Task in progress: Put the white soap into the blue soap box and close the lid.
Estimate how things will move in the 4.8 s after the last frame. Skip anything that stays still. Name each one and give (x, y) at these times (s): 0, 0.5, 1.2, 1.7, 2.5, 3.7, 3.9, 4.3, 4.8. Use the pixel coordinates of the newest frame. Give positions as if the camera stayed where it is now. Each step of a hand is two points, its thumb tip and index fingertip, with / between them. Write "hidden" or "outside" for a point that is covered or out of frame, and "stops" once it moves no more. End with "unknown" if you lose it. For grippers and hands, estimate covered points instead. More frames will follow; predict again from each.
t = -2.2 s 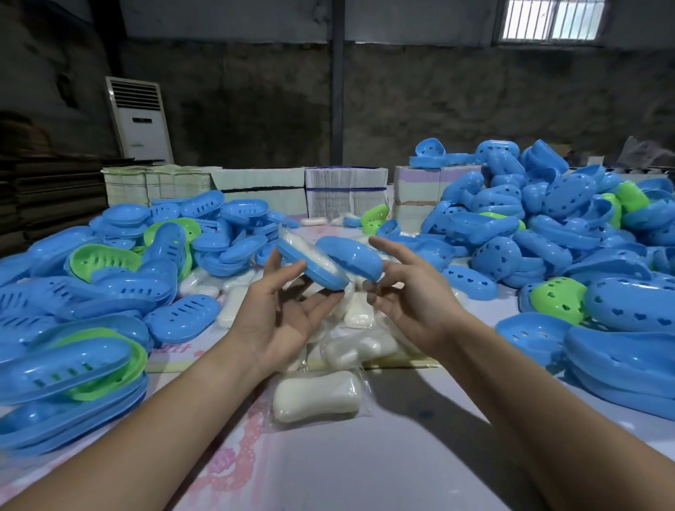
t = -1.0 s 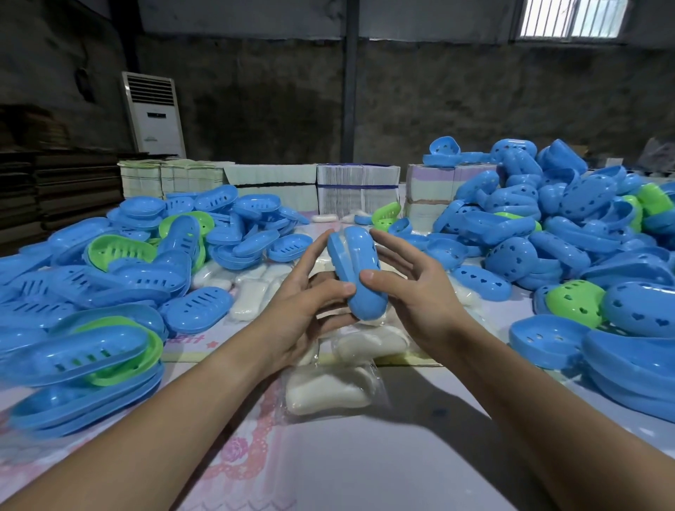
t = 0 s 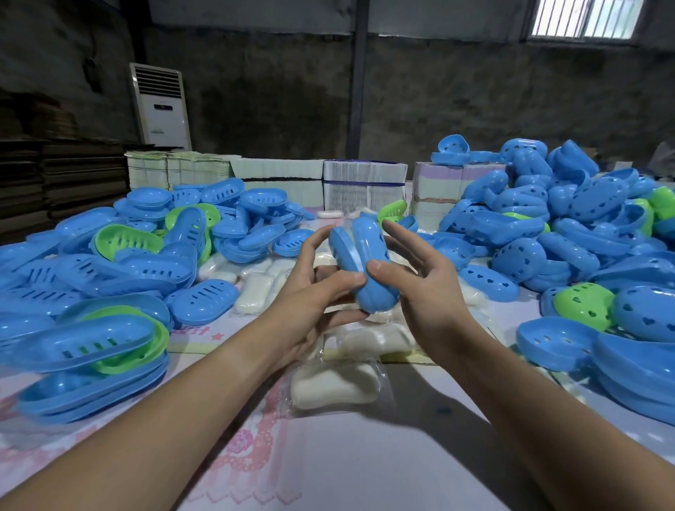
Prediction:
blue slotted soap box base: (346, 258) (348, 269) (353, 290) (338, 279) (348, 295) (338, 268) (336, 267) (338, 266) (350, 263)
wrapped white soap bar: (354, 249) (364, 275) (376, 308) (369, 299) (356, 284) (344, 255) (342, 251) (343, 250) hidden
blue perforated soap box lid: (374, 263) (377, 267) (379, 283) (376, 264) (379, 260) (368, 268) (366, 268) (365, 272) (371, 267)
left hand: (367, 282)/(350, 230) (366, 279)/(354, 248) (365, 283)/(353, 256) (341, 275)/(349, 262) (352, 298)/(355, 250) (353, 284)/(368, 257) (351, 283)/(365, 255) (354, 290)/(367, 254) (364, 276)/(362, 232)
right hand: (369, 267)/(379, 222) (365, 261)/(383, 229) (370, 261)/(379, 242) (382, 247)/(393, 225) (381, 248)/(386, 222) (365, 261)/(378, 220) (362, 266)/(372, 222) (361, 266)/(370, 226) (370, 264)/(372, 222)

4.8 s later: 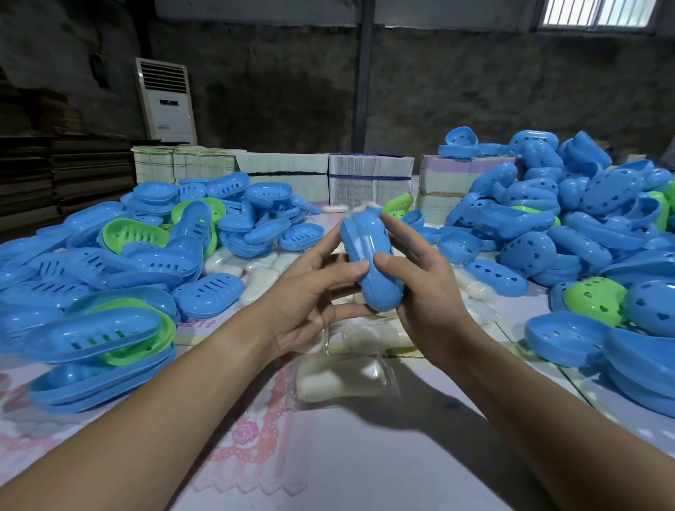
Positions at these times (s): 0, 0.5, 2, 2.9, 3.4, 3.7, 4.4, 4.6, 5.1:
blue slotted soap box base: (355, 256) (358, 255) (354, 258) (353, 252) (354, 253) (358, 261) (370, 265) (368, 254) (379, 258)
blue perforated soap box lid: (377, 260) (378, 258) (377, 263) (377, 261) (378, 263) (378, 262) (385, 264) (386, 252) (394, 258)
left hand: (369, 269)/(368, 225) (370, 269)/(369, 221) (370, 269)/(357, 225) (363, 238)/(362, 229) (369, 245)/(363, 221) (370, 249)/(363, 230) (373, 269)/(370, 237) (367, 260)/(364, 229) (377, 270)/(368, 242)
right hand: (376, 257)/(378, 215) (379, 258)/(386, 210) (374, 247)/(380, 215) (374, 249)/(381, 216) (370, 250)/(377, 215) (375, 253)/(377, 216) (382, 249)/(378, 221) (388, 240)/(382, 213) (388, 257)/(389, 209)

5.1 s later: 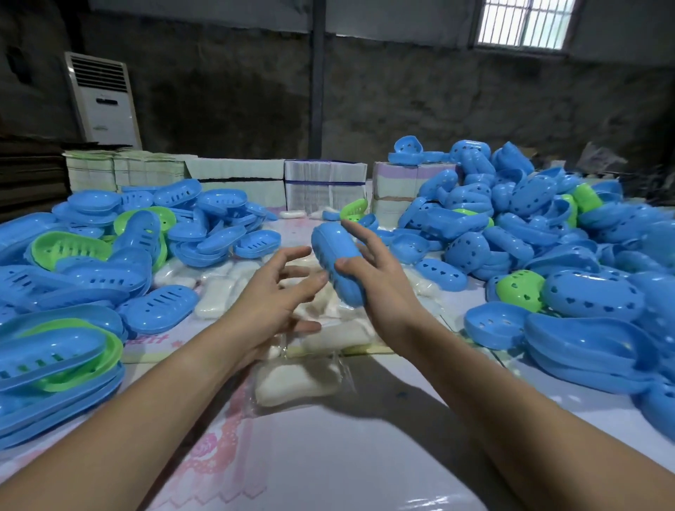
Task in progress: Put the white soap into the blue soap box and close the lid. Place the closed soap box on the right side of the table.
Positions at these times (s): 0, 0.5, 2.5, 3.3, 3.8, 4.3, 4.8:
blue slotted soap box base: (158, 309) hidden hidden hidden hidden (268, 251) (284, 258)

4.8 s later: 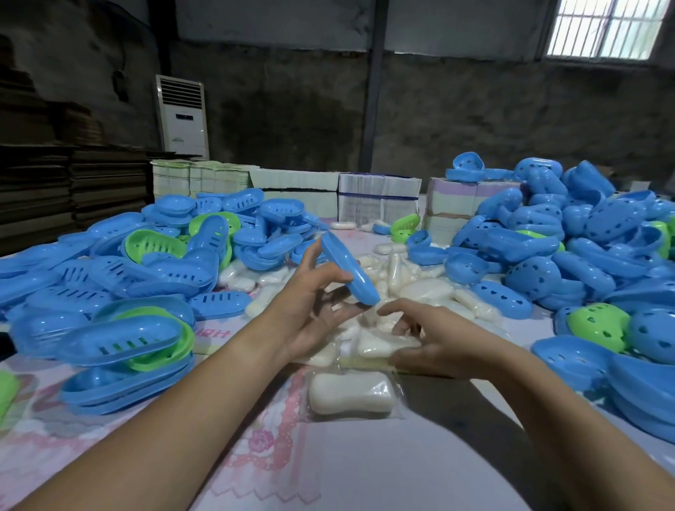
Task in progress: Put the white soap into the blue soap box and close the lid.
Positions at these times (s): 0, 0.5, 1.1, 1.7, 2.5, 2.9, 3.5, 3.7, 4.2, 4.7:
blue slotted soap box base: (349, 269) (378, 294) (374, 297) (368, 279) (368, 282) (366, 280) (357, 269) (361, 273) (373, 297) (369, 280)
wrapped white soap bar: (386, 343) (404, 277) (379, 290) (372, 268) (368, 272) (368, 270) (357, 257) (362, 261) (383, 307) hidden
blue perforated soap box lid: (501, 299) (501, 299) (501, 299) (490, 289) (497, 292) (468, 243) (388, 274) (392, 277) (394, 286) (386, 279)
left hand: (358, 282)/(347, 239) (385, 314)/(374, 261) (382, 311)/(382, 258) (370, 286)/(374, 250) (375, 300)/(374, 252) (376, 291)/(374, 254) (375, 288)/(373, 248) (377, 296)/(382, 253) (379, 299)/(393, 274) (379, 283)/(380, 251)
right hand: (388, 355)/(372, 314) (399, 279)/(411, 234) (388, 291)/(380, 271) (499, 305)/(489, 285) (494, 293)/(526, 289) (484, 231)/(474, 242) (380, 279)/(388, 240) (383, 279)/(394, 232) (384, 275)/(380, 249) (380, 271)/(386, 237)

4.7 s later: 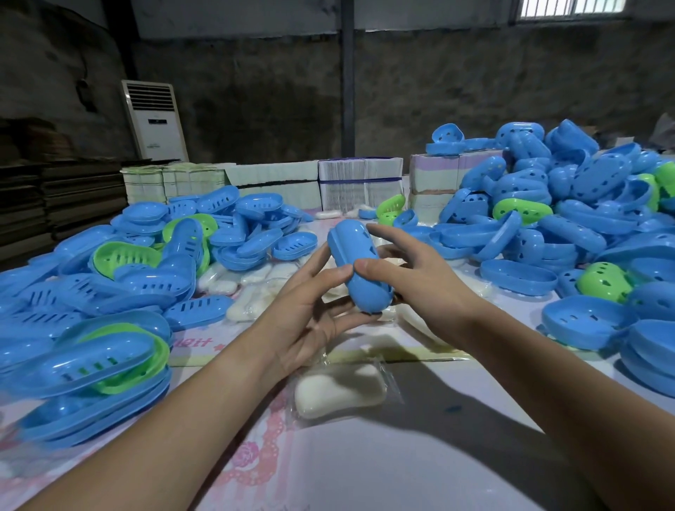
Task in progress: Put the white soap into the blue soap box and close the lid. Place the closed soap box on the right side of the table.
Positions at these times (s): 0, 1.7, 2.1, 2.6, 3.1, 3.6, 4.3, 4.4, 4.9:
blue slotted soap box base: (347, 269) hidden hidden hidden outside hidden hidden hidden hidden
blue perforated soap box lid: (363, 266) hidden hidden hidden outside hidden hidden hidden hidden
blue slotted soap box base: (198, 312) (198, 312) (198, 312) (198, 312) (198, 312) (198, 312) (208, 290) (209, 287) (215, 271)

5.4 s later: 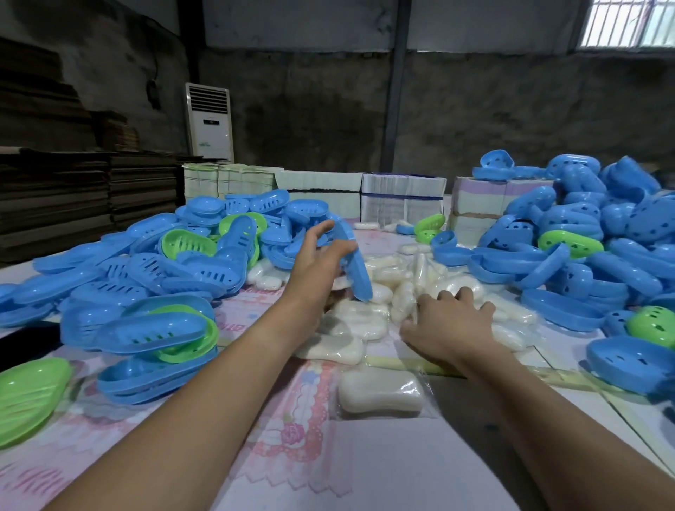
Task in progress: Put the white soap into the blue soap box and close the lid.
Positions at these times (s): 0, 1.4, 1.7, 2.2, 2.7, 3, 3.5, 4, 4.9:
blue slotted soap box base: (351, 258) (398, 286) (398, 289) (399, 283) (390, 286) (398, 288) (405, 293) (407, 305) (398, 293)
wrapped white soap bar: hidden (393, 267) (400, 280) (398, 274) (387, 278) (388, 277) (403, 285) (411, 303) hidden
blue perforated soap box lid: (562, 311) (562, 311) (562, 311) (522, 290) (475, 265) (425, 279) (424, 280) (427, 284) (414, 291)
left hand: (350, 241)/(339, 220) (391, 267)/(387, 241) (386, 263)/(385, 242) (381, 258)/(382, 242) (371, 262)/(374, 245) (384, 265)/(384, 247) (397, 265)/(399, 245) (399, 273)/(411, 253) (390, 259)/(398, 249)
right hand: (412, 322)/(423, 311) (397, 279)/(398, 271) (405, 269)/(393, 286) (541, 320)/(538, 308) (486, 261)/(486, 236) (423, 269)/(425, 240) (420, 266)/(418, 241) (422, 262)/(414, 259) (410, 268)/(407, 265)

